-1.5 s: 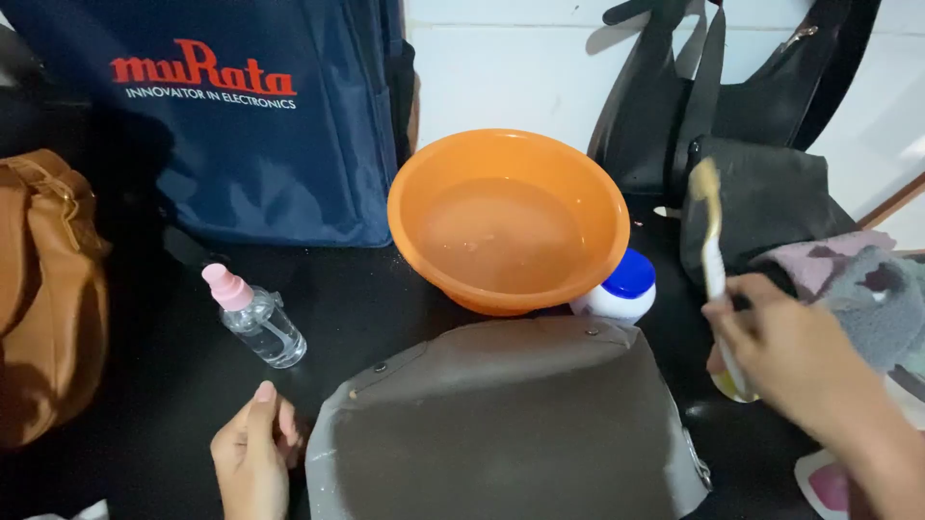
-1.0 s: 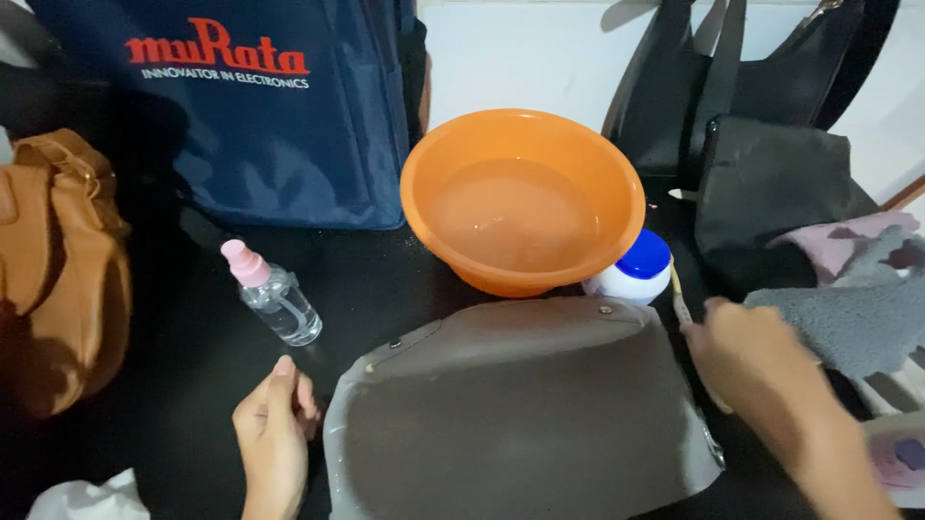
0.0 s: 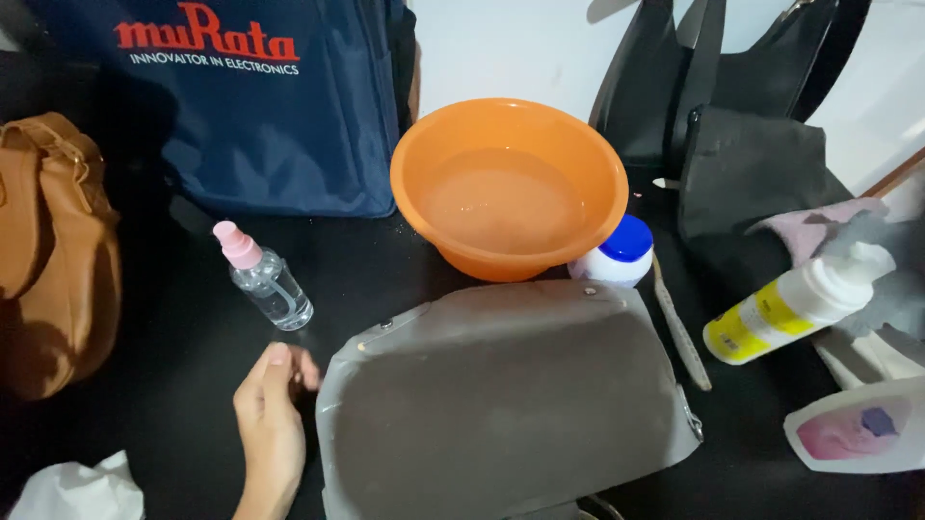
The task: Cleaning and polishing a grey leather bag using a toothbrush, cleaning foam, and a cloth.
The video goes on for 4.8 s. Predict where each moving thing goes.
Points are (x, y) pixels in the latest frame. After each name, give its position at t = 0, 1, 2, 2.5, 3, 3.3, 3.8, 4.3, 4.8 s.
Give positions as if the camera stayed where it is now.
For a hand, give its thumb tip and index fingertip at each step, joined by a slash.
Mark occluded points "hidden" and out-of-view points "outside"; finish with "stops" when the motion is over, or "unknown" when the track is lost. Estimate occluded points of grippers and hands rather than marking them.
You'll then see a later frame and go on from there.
grey and pink cleaning cloth: (748, 315) (562, 363) (507, 383) (615, 381) (579, 379) (526, 384) (381, 436) (550, 487) (586, 435)
left hand: (280, 348)/(310, 387) (296, 355)/(376, 330) stops

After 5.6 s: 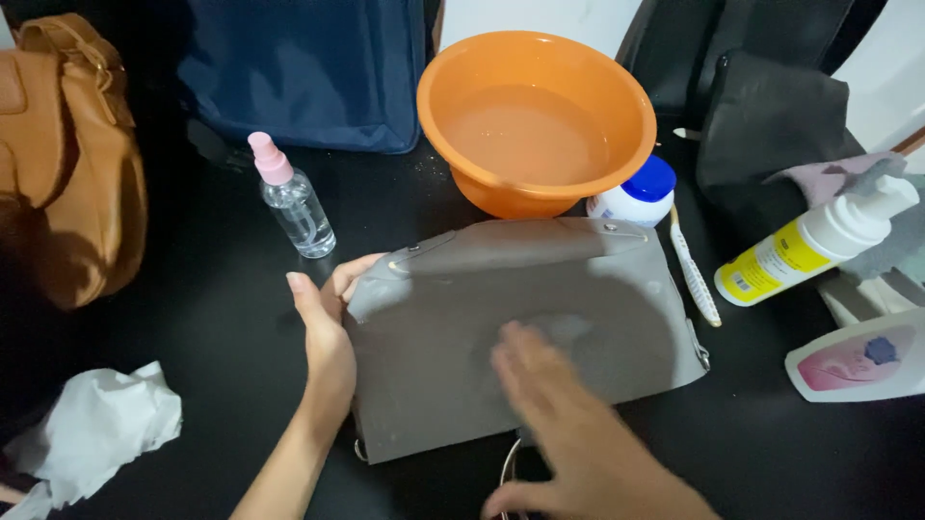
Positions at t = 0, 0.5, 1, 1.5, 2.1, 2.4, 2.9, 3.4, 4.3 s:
grey and pink cleaning cloth: (545, 344) (576, 337) (629, 302) (602, 298) (456, 304) (360, 299) (384, 386) (457, 278) (537, 160)
grey leather bag with ring handles: (517, 334) (518, 337) (515, 335) (519, 336) (519, 333) (519, 329) (547, 346) (544, 347) (547, 323)
left hand: (295, 279)/(391, 267) (303, 279)/(395, 268) (305, 276)/(397, 268) (304, 279)/(394, 268) (297, 280)/(391, 271) (271, 278)/(387, 277) (290, 278)/(431, 283) (323, 274)/(439, 285) (315, 267)/(431, 283)
right hand: (486, 503)/(490, 356) (589, 355)/(568, 307) (594, 355)/(626, 267) (600, 332)/(601, 298) (456, 334)/(439, 315) (366, 349)/(352, 352) (388, 445)/(397, 457) unknown

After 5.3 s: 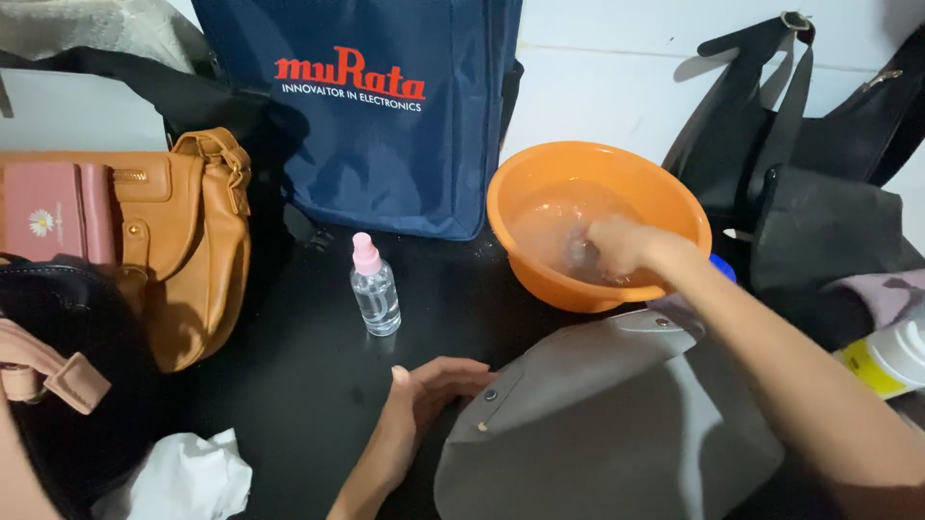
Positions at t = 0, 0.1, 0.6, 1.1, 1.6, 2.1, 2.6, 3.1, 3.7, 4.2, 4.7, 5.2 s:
grey and pink cleaning cloth: (587, 254) (598, 258) (582, 259) (613, 205) (607, 223) (573, 253) (633, 184) (623, 183) (628, 196) (625, 192) (641, 194) (624, 182)
right hand: (603, 267)/(591, 260) (610, 235)/(591, 249) (582, 272)/(585, 271) (611, 166)/(609, 172) (598, 247)/(597, 194) (578, 258)/(584, 266) (617, 166)/(624, 171) (592, 158)/(602, 192) (612, 162)/(633, 191) (623, 130)/(635, 192) (658, 139)/(655, 184) (617, 145)/(609, 162)

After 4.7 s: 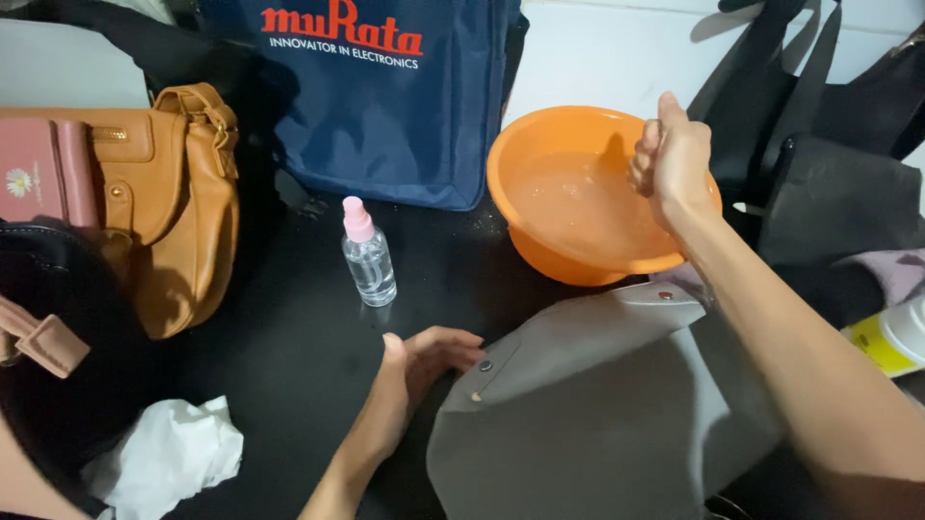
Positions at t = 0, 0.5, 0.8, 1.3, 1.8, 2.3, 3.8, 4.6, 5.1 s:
grey and pink cleaning cloth: (646, 159) (629, 145) (633, 165) (642, 162) (633, 140) (617, 135) (621, 108) (727, 353) (690, 383)
left hand: (383, 330)/(482, 347) (383, 324)/(479, 345) (379, 328)/(475, 345) (382, 326)/(477, 345) (379, 328)/(477, 338) (379, 329)/(470, 329) (377, 327)/(468, 335) (414, 328)/(468, 335) (422, 331)/(470, 337)
right hand: (668, 98)/(662, 148) (623, 104)/(614, 124) (627, 95)/(637, 144) (646, 112)/(661, 149) (632, 79)/(641, 131) (636, 148)/(584, 148) (619, 110)/(620, 102) (747, 360)/(737, 359) (717, 414)/(700, 398)

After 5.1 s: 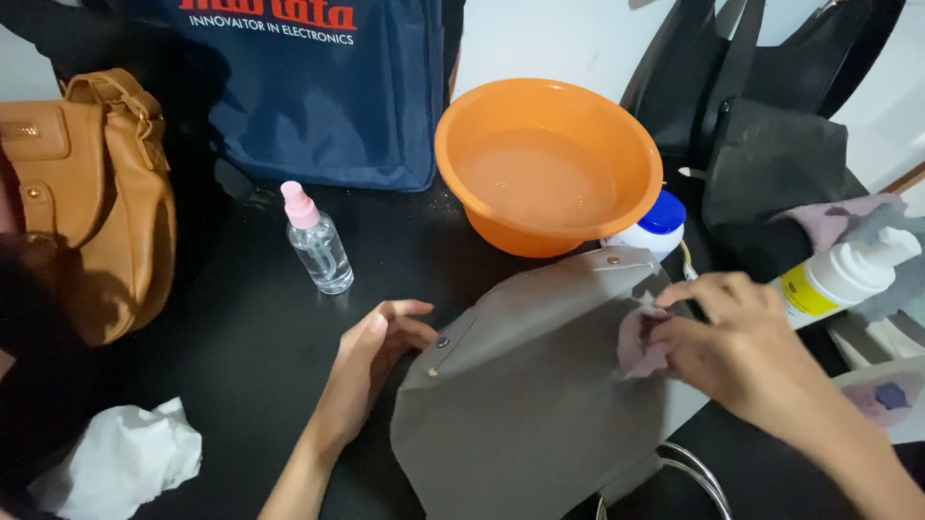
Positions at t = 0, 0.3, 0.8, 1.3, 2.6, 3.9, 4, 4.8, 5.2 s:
grey and pink cleaning cloth: (645, 339) (707, 325) (622, 367) (659, 298) (667, 262) (410, 376) (412, 374) (404, 448) (420, 429)
left hand: (382, 310)/(433, 313) (382, 310)/(432, 312) (410, 340)/(457, 317) (466, 382)/(463, 312) (462, 377)/(461, 312) (374, 347)/(456, 309) (381, 344)/(457, 310) (373, 354)/(454, 309) (411, 371)/(459, 314)
right hand: (670, 365)/(654, 352) (747, 279)/(746, 308) (592, 497)/(582, 379) (593, 389)/(626, 299) (628, 315)/(644, 308) (425, 395)/(400, 354) (426, 392)/(404, 356) outside outside/(419, 435)

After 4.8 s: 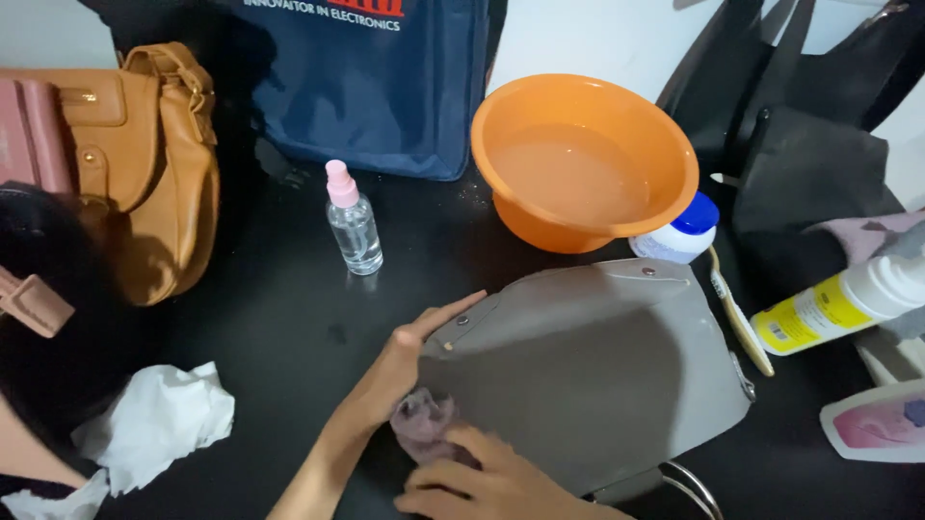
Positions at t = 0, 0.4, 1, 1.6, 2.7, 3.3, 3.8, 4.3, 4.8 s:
grey and pink cleaning cloth: (426, 426) (442, 410) (541, 409) (510, 504) hidden (487, 492) (669, 450) (685, 367) (603, 356)
left hand: (407, 330)/(482, 295) (442, 350)/(485, 302) (414, 333)/(481, 304) (426, 323)/(479, 306) (466, 357)/(484, 304) (465, 348)/(483, 305) (457, 344)/(483, 305) (455, 340)/(481, 306) (468, 340)/(487, 306)
right hand: outside/(403, 499) outside/(440, 415) (564, 482)/(547, 418) outside (497, 429)/(542, 343) outside/(499, 486) (761, 431)/(752, 397) (721, 447)/(691, 343) (549, 499)/(585, 341)

